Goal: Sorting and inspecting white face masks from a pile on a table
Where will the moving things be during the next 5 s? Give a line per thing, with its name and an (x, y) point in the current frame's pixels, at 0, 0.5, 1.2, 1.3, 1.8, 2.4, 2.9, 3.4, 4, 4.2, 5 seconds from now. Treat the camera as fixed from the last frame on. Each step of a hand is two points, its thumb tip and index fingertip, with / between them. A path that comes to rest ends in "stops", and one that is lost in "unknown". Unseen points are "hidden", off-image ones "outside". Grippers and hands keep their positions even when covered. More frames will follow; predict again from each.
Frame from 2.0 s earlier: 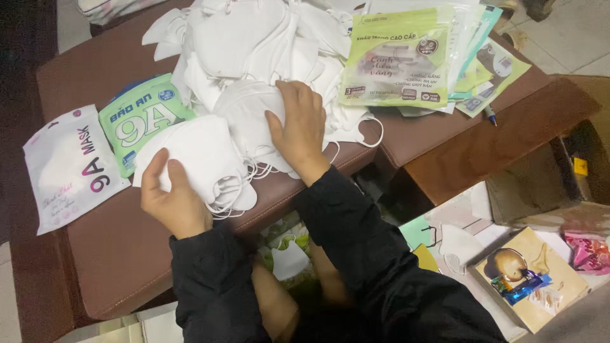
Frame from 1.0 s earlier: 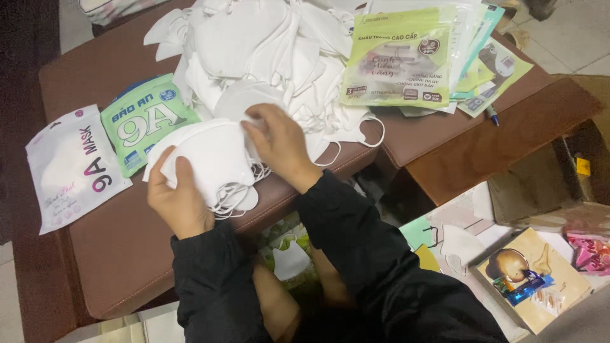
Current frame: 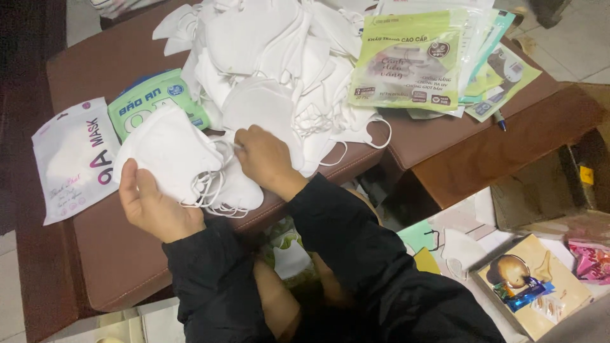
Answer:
stack of white face masks: (170, 154) (165, 161) (166, 156) (167, 156) (166, 157) (180, 158) (182, 158) (181, 157) (176, 159) (205, 166) (185, 162)
white face mask: (259, 112) (234, 123) hidden hidden hidden hidden hidden hidden hidden hidden hidden
white face mask: hidden hidden hidden hidden hidden (250, 120) (246, 123) (243, 129) (232, 109) (207, 152) hidden
left hand: (143, 168)/(134, 157) (143, 162)/(137, 153) (142, 169)/(121, 165) (144, 173)/(98, 175) (135, 177)/(121, 168) (151, 169)/(141, 157) (154, 170)/(144, 157) (153, 168)/(143, 156) (154, 162)/(149, 152) (156, 154)/(174, 145) (160, 164)/(156, 154)
right hand: (240, 151)/(239, 141) (267, 104)/(269, 98) (227, 170)/(231, 131) (229, 169)/(235, 138) (245, 146)/(243, 125) (263, 112)/(269, 96) (261, 123)/(266, 122) (258, 141)/(263, 136) (265, 101)/(269, 96) (233, 136)/(237, 133) (263, 137)/(267, 103)

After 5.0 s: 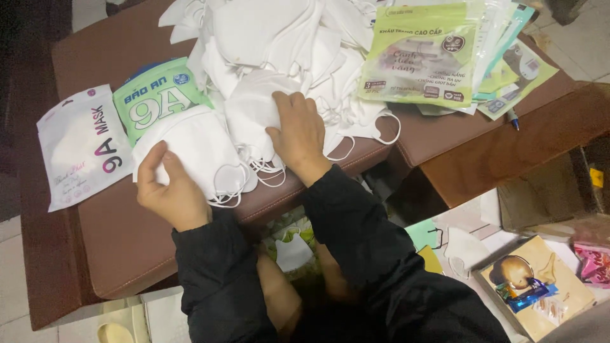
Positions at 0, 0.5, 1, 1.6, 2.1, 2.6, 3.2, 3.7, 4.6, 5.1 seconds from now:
stack of white face masks: (193, 154) (186, 154) (203, 161) (199, 157) (193, 160) (196, 157) (183, 156) (229, 151) (212, 149) (217, 143)
white face mask: (255, 112) (252, 101) (209, 151) hidden hidden hidden hidden hidden hidden hidden
white face mask: hidden hidden (260, 95) (258, 117) (235, 127) hidden hidden hidden hidden hidden
white face mask: hidden hidden hidden hidden hidden (255, 106) (256, 99) (232, 123) hidden hidden
left hand: (167, 156)/(163, 145) (160, 154)/(156, 145) (179, 146)/(179, 144) (170, 154)/(167, 151) (172, 142)/(174, 136) (157, 152)/(156, 147) (146, 155)/(141, 152) (197, 137)/(196, 132) (174, 142)/(179, 132) (155, 151)/(180, 112)
right hand: (272, 130)/(276, 95) (276, 94)/(282, 88) (246, 126)/(252, 112) (274, 121)/(276, 114) (262, 109)/(271, 98) (264, 125)/(269, 100) (280, 90)/(286, 82) (264, 105)/(269, 93) (274, 101)/(270, 103) (230, 126)/(249, 94)

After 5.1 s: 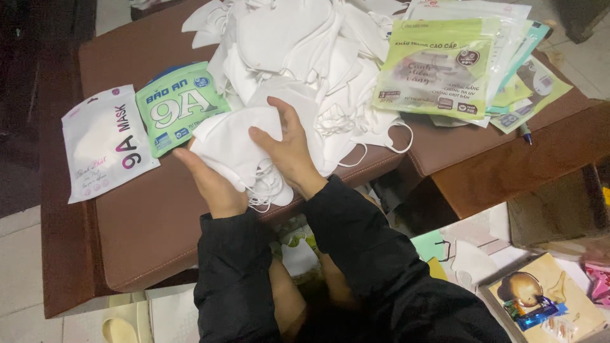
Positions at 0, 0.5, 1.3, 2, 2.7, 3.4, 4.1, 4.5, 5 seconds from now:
stack of white face masks: (236, 145) (234, 140) (223, 145) (232, 150) (229, 152) (232, 149) (225, 148) (232, 158) (201, 145)
white face mask: hidden (287, 93) (290, 110) (235, 148) hidden hidden hidden hidden hidden
white face mask: hidden hidden hidden (280, 107) (284, 93) (235, 144) hidden hidden hidden
white face mask: hidden hidden hidden hidden hidden (278, 101) (301, 73) (244, 134) (201, 143)
left hand: (180, 149)/(203, 113) (225, 146)/(224, 131) (206, 148)/(204, 136) (209, 139)/(211, 136) (208, 139)/(208, 139) (212, 140)/(210, 136) (205, 138)/(200, 136) (191, 133)/(210, 129) (170, 149)/(169, 139)
right hand: (249, 129)/(268, 99) (268, 113)/(276, 92) (322, 92)/(327, 93) (296, 106)/(307, 87) (327, 89)/(331, 85) (281, 108)/(288, 100) (331, 85)/(336, 80) (274, 116)/(277, 110) (269, 140)/(278, 123)

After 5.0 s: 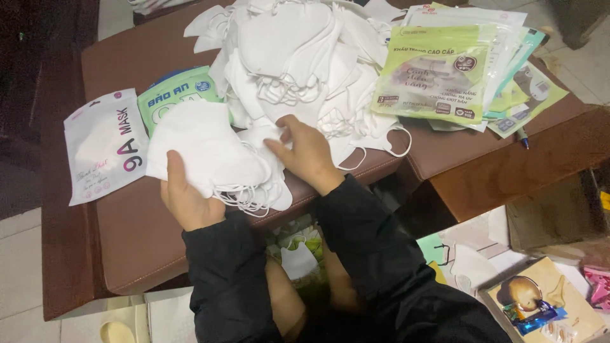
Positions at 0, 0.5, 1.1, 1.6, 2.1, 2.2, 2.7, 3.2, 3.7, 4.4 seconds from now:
stack of white face masks: (202, 149) (204, 149) (219, 154) (200, 152) (196, 151) (198, 152) (205, 161) (190, 155) (180, 155) (228, 162)
white face mask: (261, 143) (263, 145) (273, 112) (200, 147) hidden hidden hidden hidden hidden hidden
white face mask: hidden hidden hidden (263, 157) (262, 162) (261, 158) (238, 133) (192, 151) hidden hidden
white face mask: hidden hidden hidden hidden hidden hidden hidden (262, 168) (258, 151) (237, 156)
left hand: (171, 153)/(171, 142) (174, 152)/(171, 143) (205, 155)/(202, 143) (172, 150)/(172, 148) (167, 153)/(160, 147) (172, 156)/(152, 148) (182, 144)/(187, 141) (161, 155)/(160, 150) (152, 158)/(148, 151) (205, 141)/(205, 141)
right hand: (268, 144)/(278, 127) (277, 137)/(279, 131) (306, 99)/(304, 98) (264, 129)/(268, 117) (271, 146)/(271, 142) (276, 130)/(277, 126) (284, 112)/(286, 108) (261, 162)/(264, 134) (273, 128)/(276, 117) (256, 130)/(259, 125)

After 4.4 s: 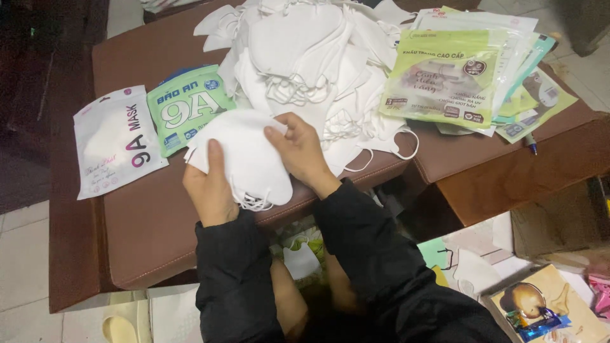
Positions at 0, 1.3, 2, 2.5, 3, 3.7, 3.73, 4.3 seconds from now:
stack of white face masks: (236, 160) (196, 153) (262, 144) (270, 150) hidden hidden hidden hidden
white face mask: (246, 154) (198, 151) hidden hidden hidden hidden hidden hidden
small bunch of white face masks: hidden (282, 114) (268, 113) (266, 134) (256, 128) (201, 131) (203, 130) (208, 130)
left hand: (215, 138)/(215, 139) (172, 159)/(164, 152) (258, 127)/(252, 120) (225, 129)/(233, 118) (218, 136)/(222, 138) (180, 157)/(147, 157) (184, 157)/(159, 151) (194, 157)/(181, 138)
right hand: (264, 129)/(267, 124) (295, 115)/(314, 90) (291, 117)/(301, 92) (285, 133)/(287, 112) (288, 124)/(293, 102) (290, 130)/(293, 116) (289, 130)/(293, 116) (288, 126)/(292, 122)

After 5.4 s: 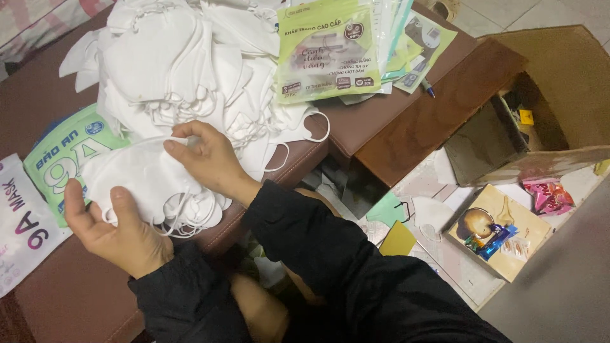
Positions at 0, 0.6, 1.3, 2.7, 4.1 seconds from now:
small bunch of white face masks: (138, 183) (136, 182) (70, 196) (86, 189) (65, 199)
left hand: (119, 191)/(73, 186) (129, 190)/(80, 188) (64, 214)/(50, 212) (65, 210)/(51, 208) (58, 227)/(13, 232)
right hand: (168, 143)/(174, 139) (161, 154)/(165, 139) (185, 166)/(172, 126) (179, 160)/(182, 122) (165, 168)/(158, 126)

